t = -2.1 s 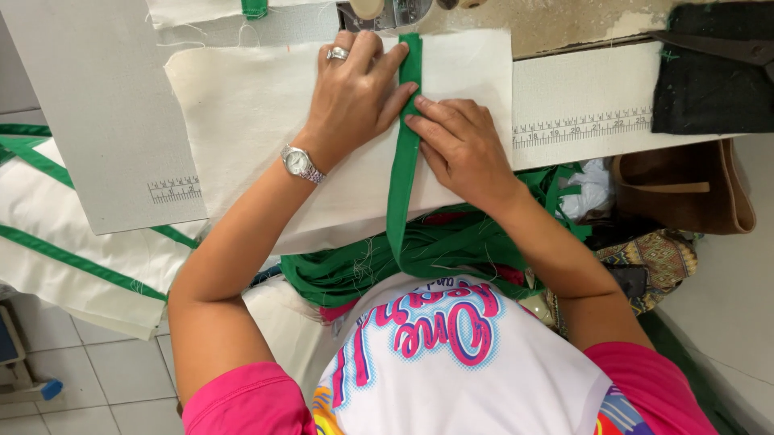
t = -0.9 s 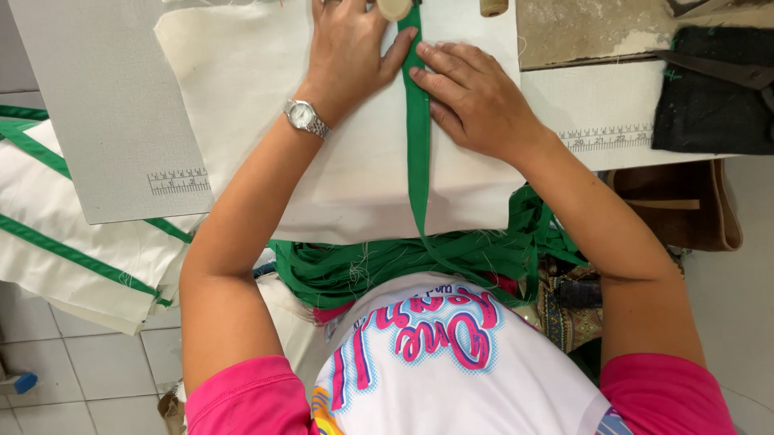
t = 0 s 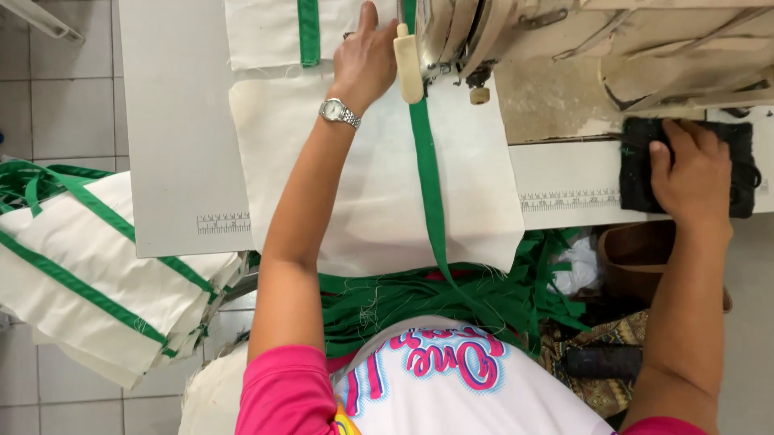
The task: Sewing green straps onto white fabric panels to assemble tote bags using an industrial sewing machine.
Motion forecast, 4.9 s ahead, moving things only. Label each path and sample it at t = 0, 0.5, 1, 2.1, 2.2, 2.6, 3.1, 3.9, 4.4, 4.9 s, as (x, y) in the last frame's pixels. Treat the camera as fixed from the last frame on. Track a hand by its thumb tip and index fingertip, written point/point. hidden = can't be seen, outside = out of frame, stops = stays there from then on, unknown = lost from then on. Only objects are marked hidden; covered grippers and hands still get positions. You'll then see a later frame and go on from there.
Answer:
white panel with sewn green handle: (321, 27) (316, 11) (309, 44) (310, 31) (311, 31) (310, 29) (306, 3) hidden hidden (82, 267)
black scissors: (642, 123) (634, 115) (557, 74) hidden hidden hidden (588, 77) (670, 166) (667, 162) (665, 159)
left hand: (383, 49)/(388, 44) (403, 27)/(399, 21) (384, 43)/(408, 36) (384, 32)/(406, 24) (388, 29)/(408, 19) (387, 29)/(412, 12) (388, 27)/outside unknown
right hand: (655, 143)/(667, 119) (632, 122)/(635, 105) (498, 91)/(516, 104) (484, 87)/(512, 82) (486, 87)/(515, 83) (505, 74)/(502, 81) (516, 77)/(528, 97) (652, 151)/(660, 159) unknown

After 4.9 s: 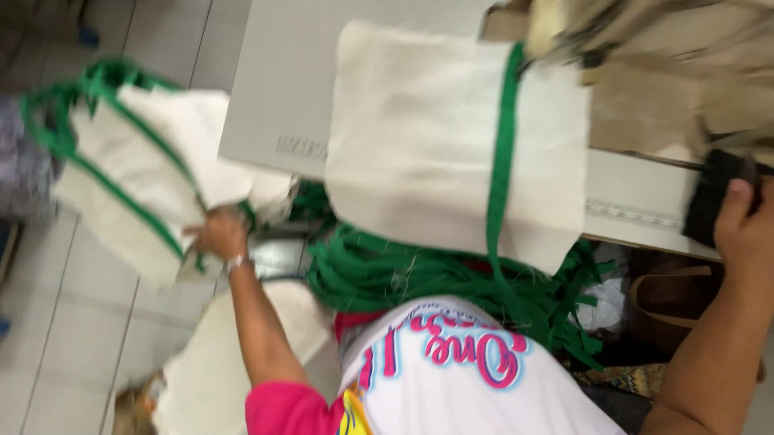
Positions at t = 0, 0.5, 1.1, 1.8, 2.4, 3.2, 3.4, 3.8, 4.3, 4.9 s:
green strap: (501, 175) (501, 175) (501, 175) (501, 175) (501, 175) (501, 175) (501, 175) (501, 175) (501, 175) (491, 192)
white panel with sewn green handle: (157, 163) (155, 174) (160, 182) stops
left hand: (240, 212)/(211, 209) (245, 220)/(230, 199) (205, 182)/(194, 171) (298, 155)/(289, 139) (363, 134)/(358, 112) (369, 120)/(362, 96) (368, 121)/(364, 102) (477, 233)/(485, 218) (479, 198)/(500, 189) (423, 167)/(425, 147)
right hand: (740, 184)/(746, 183) (725, 181)/(736, 165) (690, 182)/(707, 156) (726, 171)/(732, 160) (726, 170)/(734, 158) (737, 170)/(745, 154) (745, 172)/(748, 154) (758, 174)/outside (772, 179)/outside (486, 212)/(491, 193)

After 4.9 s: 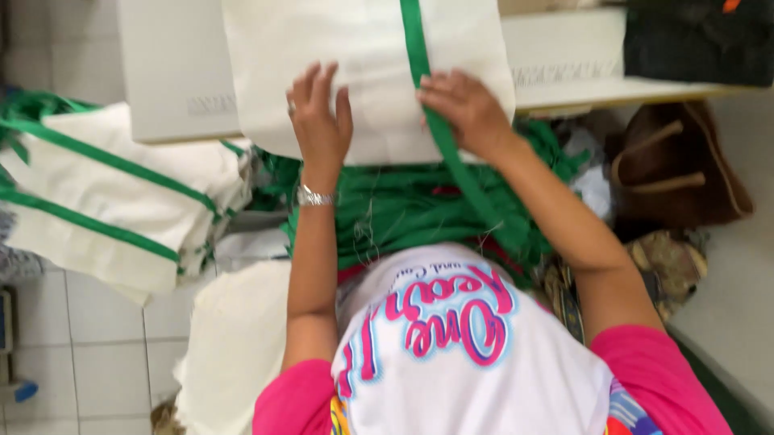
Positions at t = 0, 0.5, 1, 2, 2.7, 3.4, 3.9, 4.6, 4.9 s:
white fabric panel: (366, 66) (366, 66) (362, 69) (357, 28) outside stops
green strap: (429, 103) (437, 121) (425, 101) (418, 48) (427, 34) (419, 55) (390, 42) (421, 42) (410, 41)
left hand: (341, 86)/(335, 64) (345, 89)/(344, 74) (394, 61)/(388, 39) (410, 4)/outside unknown
right hand: (423, 118)/(420, 95) (435, 109)/(424, 104) (430, 118)/(418, 112) (423, 51)/(411, 42) (438, 32)/(417, 5) (431, 74)/(424, 61) (694, 0)/outside unknown

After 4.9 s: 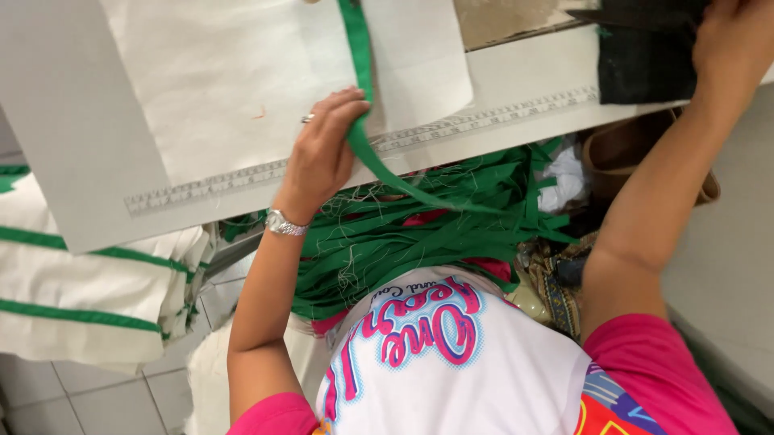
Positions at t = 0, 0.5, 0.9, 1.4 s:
left hand: (348, 128)/(365, 103) (378, 143)/(382, 123) (377, 141)/(383, 123) (371, 148)/(381, 125)
right hand: outside/(722, 12) (370, 80)/(365, 81) (395, 83)/(389, 83) (611, 2)/(589, 2)

